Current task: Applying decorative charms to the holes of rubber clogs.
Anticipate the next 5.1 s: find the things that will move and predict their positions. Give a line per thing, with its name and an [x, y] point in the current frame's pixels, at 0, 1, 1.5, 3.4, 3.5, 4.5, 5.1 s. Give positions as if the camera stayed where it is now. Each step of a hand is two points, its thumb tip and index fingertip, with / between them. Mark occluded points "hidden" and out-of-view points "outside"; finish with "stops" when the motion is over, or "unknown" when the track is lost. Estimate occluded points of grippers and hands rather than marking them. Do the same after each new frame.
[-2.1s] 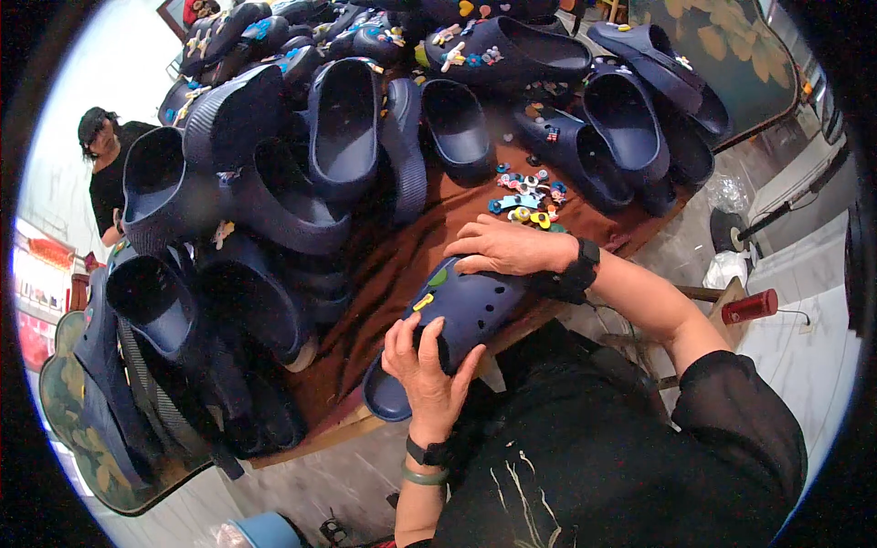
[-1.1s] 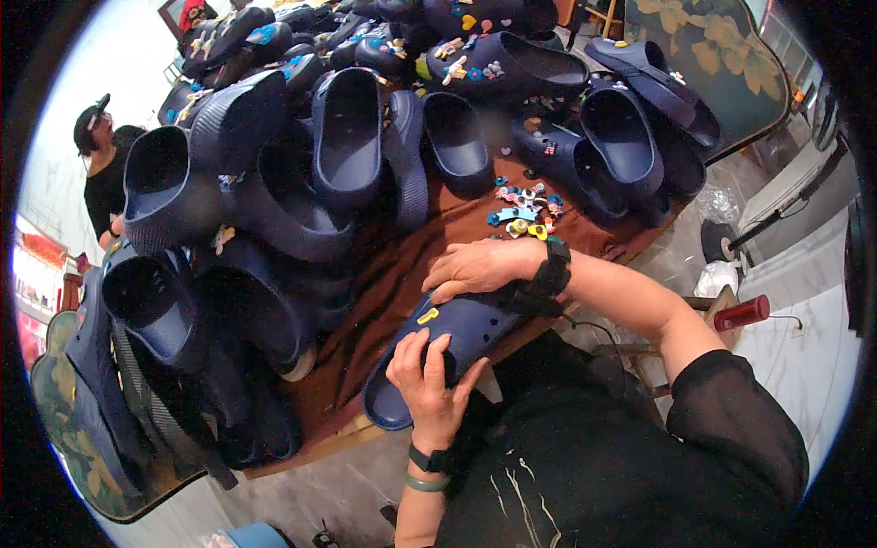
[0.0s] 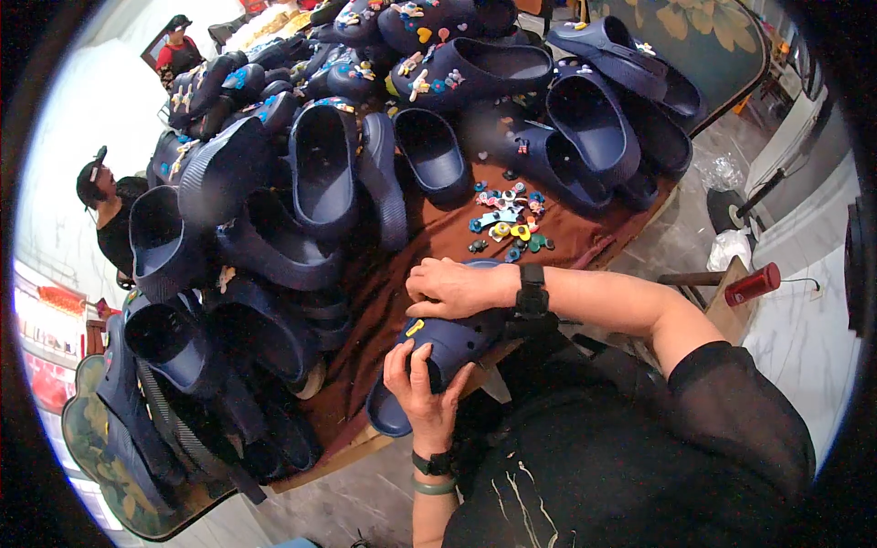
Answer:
navy rubber clog: [441, 342] [441, 347] [440, 346] [429, 323] stops
yellow oblong charm: [414, 327] [420, 330] hidden [456, 303] [456, 303] [459, 314] [448, 313]
left hand: [466, 367]/[427, 345] [472, 372]/[437, 355] [468, 367]/[433, 350] [454, 345]/[412, 327] [450, 347]/[412, 334] [456, 345]/[446, 359] [448, 345]/[437, 361]
right hand: [412, 314]/[419, 300] [427, 316]/[421, 306] [409, 338]/[414, 331] [462, 323]/[461, 308] [461, 321]/[459, 306] [519, 249]/[513, 235] [516, 246]/[513, 232]

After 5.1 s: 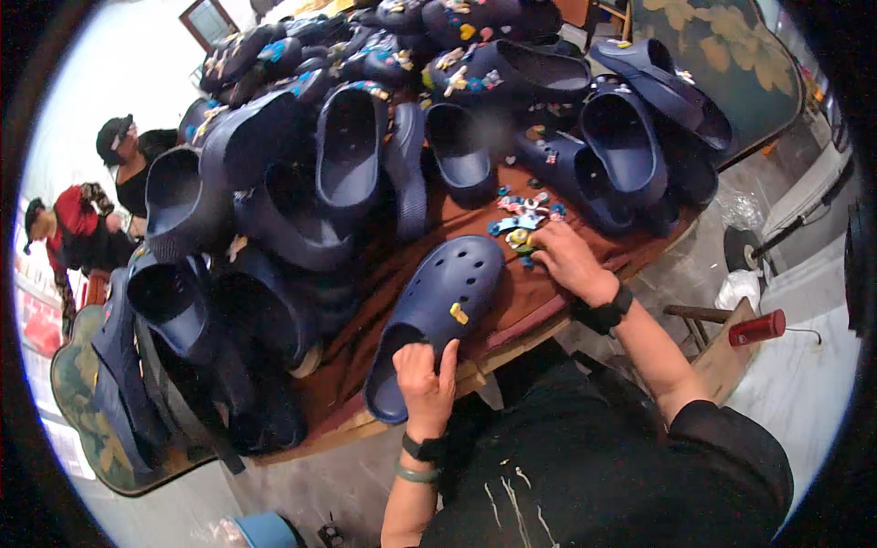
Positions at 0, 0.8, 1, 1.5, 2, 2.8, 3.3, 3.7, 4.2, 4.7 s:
navy rubber clog: [436, 315] [438, 325] [440, 325] [438, 326] [437, 326] [439, 327] [443, 326] [445, 335] [442, 339] [442, 346]
yellow oblong charm: [459, 314] [464, 333] [465, 333] [469, 333] [469, 335] [467, 335] [464, 336] [489, 353] [485, 344] [482, 350]
green semicircle charm: hidden hidden hidden [485, 306] [483, 304] [480, 304] [480, 304] [503, 319] hidden hidden
teal charm: [554, 260] [554, 260] [554, 260] [554, 260] [554, 260] hidden hidden [479, 283] [412, 327] [416, 332]
left hand: [455, 345]/[441, 359] [469, 346]/[445, 319] [465, 349]/[455, 322] [468, 358]/[456, 323] [470, 358]/[446, 326] [466, 357]/[436, 325] [464, 358]/[406, 323] [485, 371]/[437, 349] [480, 363]/[433, 341] [474, 362]/[430, 346]
right hand: [536, 257]/[534, 242] [540, 261]/[538, 247] [540, 259]/[538, 252] [490, 307]/[500, 300] [491, 307]/[493, 292] [493, 295]/[489, 274] [553, 271]/[556, 254] [497, 285]/[489, 271] [449, 324]/[432, 321] [462, 334]/[449, 333]

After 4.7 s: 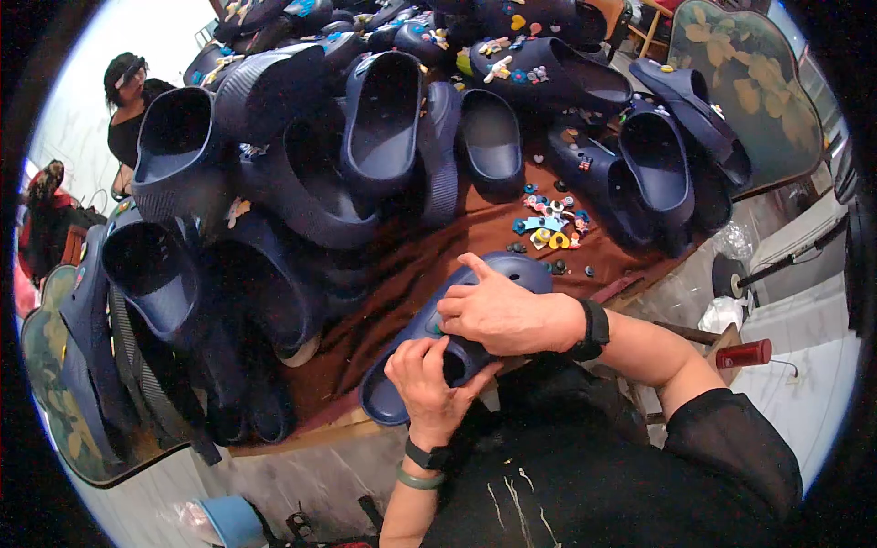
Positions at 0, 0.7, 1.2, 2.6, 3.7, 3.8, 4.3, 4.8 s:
navy rubber clog: [455, 342] [457, 348] [467, 348] [467, 337] [458, 347] [461, 345] [464, 339] [465, 325]
round yellow charm: hidden hidden hidden hidden [543, 230] [543, 230] [543, 230] [520, 240]
left hand: [486, 361]/[444, 342] [416, 343]/[421, 317] [420, 336]/[425, 328] [489, 378]/[434, 342] [493, 372]/[440, 333] [495, 374]/[442, 333] [489, 376]/[432, 338] [486, 367]/[427, 328]
right hand: [473, 330]/[460, 329] [446, 325]/[434, 323] [441, 332]/[440, 319] [519, 246]/[509, 229] [490, 315]/[465, 307] [488, 312]/[467, 305] [470, 312]/[468, 307] [550, 234]/[541, 226]

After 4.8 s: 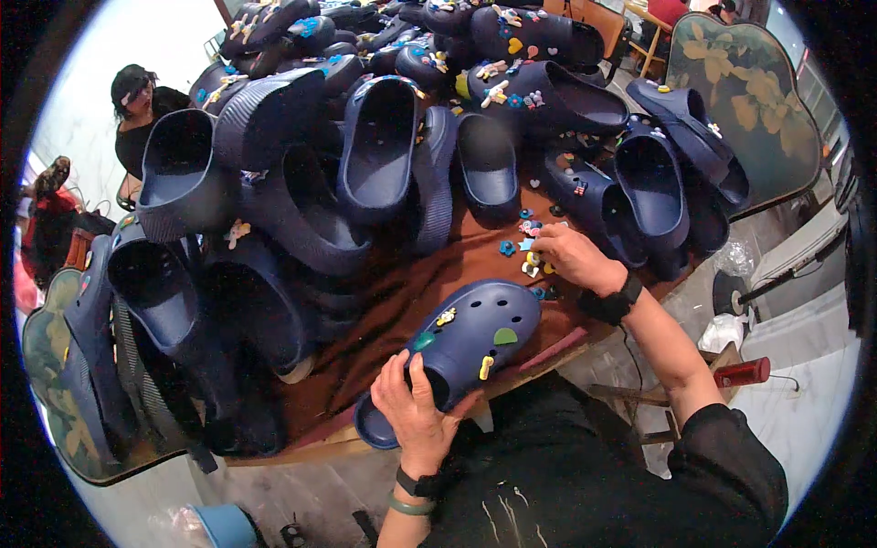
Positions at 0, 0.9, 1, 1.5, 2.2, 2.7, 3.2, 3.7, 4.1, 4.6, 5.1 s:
navy rubber clog: [455, 353] [449, 352] [446, 353] [453, 373] [449, 368] [439, 367] [444, 363] [447, 364] [443, 358] [458, 364] [459, 359]
teal charm: [423, 340] [420, 336] [418, 336] [441, 347] [426, 348] [421, 343] [432, 332] [430, 335] [426, 327] [424, 337] [423, 348]
round yellow charm: [509, 270] [465, 289] [460, 295] [483, 304] [471, 309] [466, 303] hidden hidden hidden hidden [481, 308]
left hand: [476, 394]/[416, 357] [476, 389]/[416, 353] [475, 389]/[413, 353] [493, 395]/[439, 359] [480, 398]/[421, 361] [476, 393]/[418, 356] [479, 378]/[424, 342] [477, 378]/[419, 344] [476, 376]/[418, 338] [486, 386]/[433, 349] [474, 396]/[419, 364]
right hand: [542, 260]/[533, 252] [466, 301]/[466, 290] [462, 305]/[464, 296] [495, 311]/[494, 303] [478, 314]/[475, 304] [479, 309]/[477, 301] [484, 299]/[482, 287] [479, 298]/[484, 292] [483, 293]/[482, 283] [493, 301]/[476, 280] [509, 268]/[504, 256]

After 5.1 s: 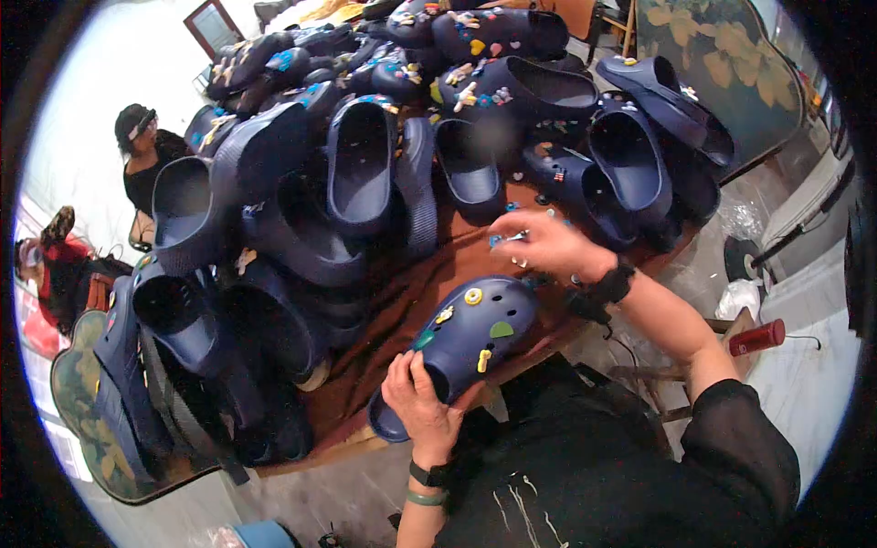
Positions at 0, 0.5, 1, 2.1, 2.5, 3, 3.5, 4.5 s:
yellow oblong charm: [484, 360] [484, 358] [479, 360] [484, 356] [471, 358] [477, 356] [482, 353] [486, 340]
white number 5 charm: hidden [520, 258] [490, 294] [486, 295] [485, 296] [490, 294] stops
small round dark charm: hidden hidden hidden [575, 275] [575, 275] [542, 288] [506, 302] [507, 294]
left hand: [479, 381]/[421, 353] [478, 382]/[420, 352] [476, 384]/[416, 354] [478, 382]/[418, 348] [472, 381]/[407, 347] [475, 381]/[411, 351] [476, 379]/[415, 346] [486, 366]/[429, 333]
right hand: [499, 256]/[496, 246] [518, 259]/[522, 249] [497, 300]/[493, 291] [495, 311]/[498, 304] [510, 289]/[509, 285] [540, 290]/[545, 275] [518, 313]/[510, 306] [532, 311]/[522, 300]

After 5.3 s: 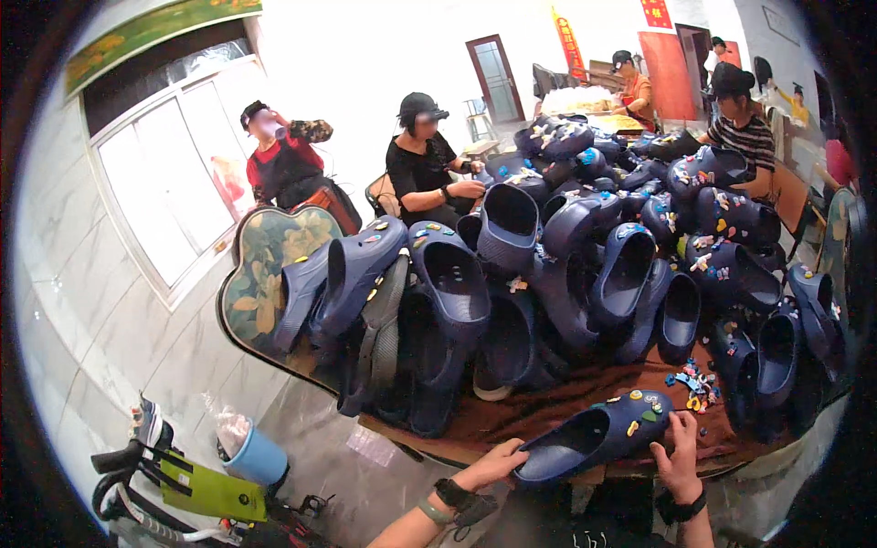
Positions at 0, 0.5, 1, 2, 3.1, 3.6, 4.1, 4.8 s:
navy rubber clog: [596, 438] [432, 266] [391, 260] [396, 259] [405, 299] [414, 298] [437, 339] [640, 316]
yellow oblong charm: [633, 427] [439, 232] [401, 209] hidden [397, 267] [401, 301] [444, 417] [660, 269]
green semicircle charm: [648, 415] [459, 191] [411, 193] hidden [407, 241] [408, 272] [387, 376] [645, 249]
white and yellow figure charm: [614, 400] hidden hidden hidden hidden hidden hidden [611, 282]
round yellow charm: [636, 395] [431, 177] hidden hidden hidden hidden hidden [612, 258]
white number 5 charm: [651, 399] [454, 165] hidden hidden hidden hidden hidden [623, 243]
small round dark charm: [656, 407] [472, 168] hidden hidden hidden hidden hidden [633, 240]
navy clog with small charms: [356, 274] [356, 274] [356, 274] hidden [358, 256] [348, 296] stops
left hand: [527, 454]/[527, 450] [377, 352]/[375, 325] [355, 308]/[357, 300] [378, 330]/[343, 306] [411, 388]/[376, 366] [444, 364]/[427, 342] [506, 437]/[518, 428] [633, 425]/[649, 401]
right hand: [654, 451]/[671, 417] [654, 427]/[666, 404] [651, 435]/[658, 417] [658, 433]/[660, 419] [663, 414]/[664, 398] [642, 431]/[642, 419] [570, 476]/[596, 400] [672, 353]/[664, 321]

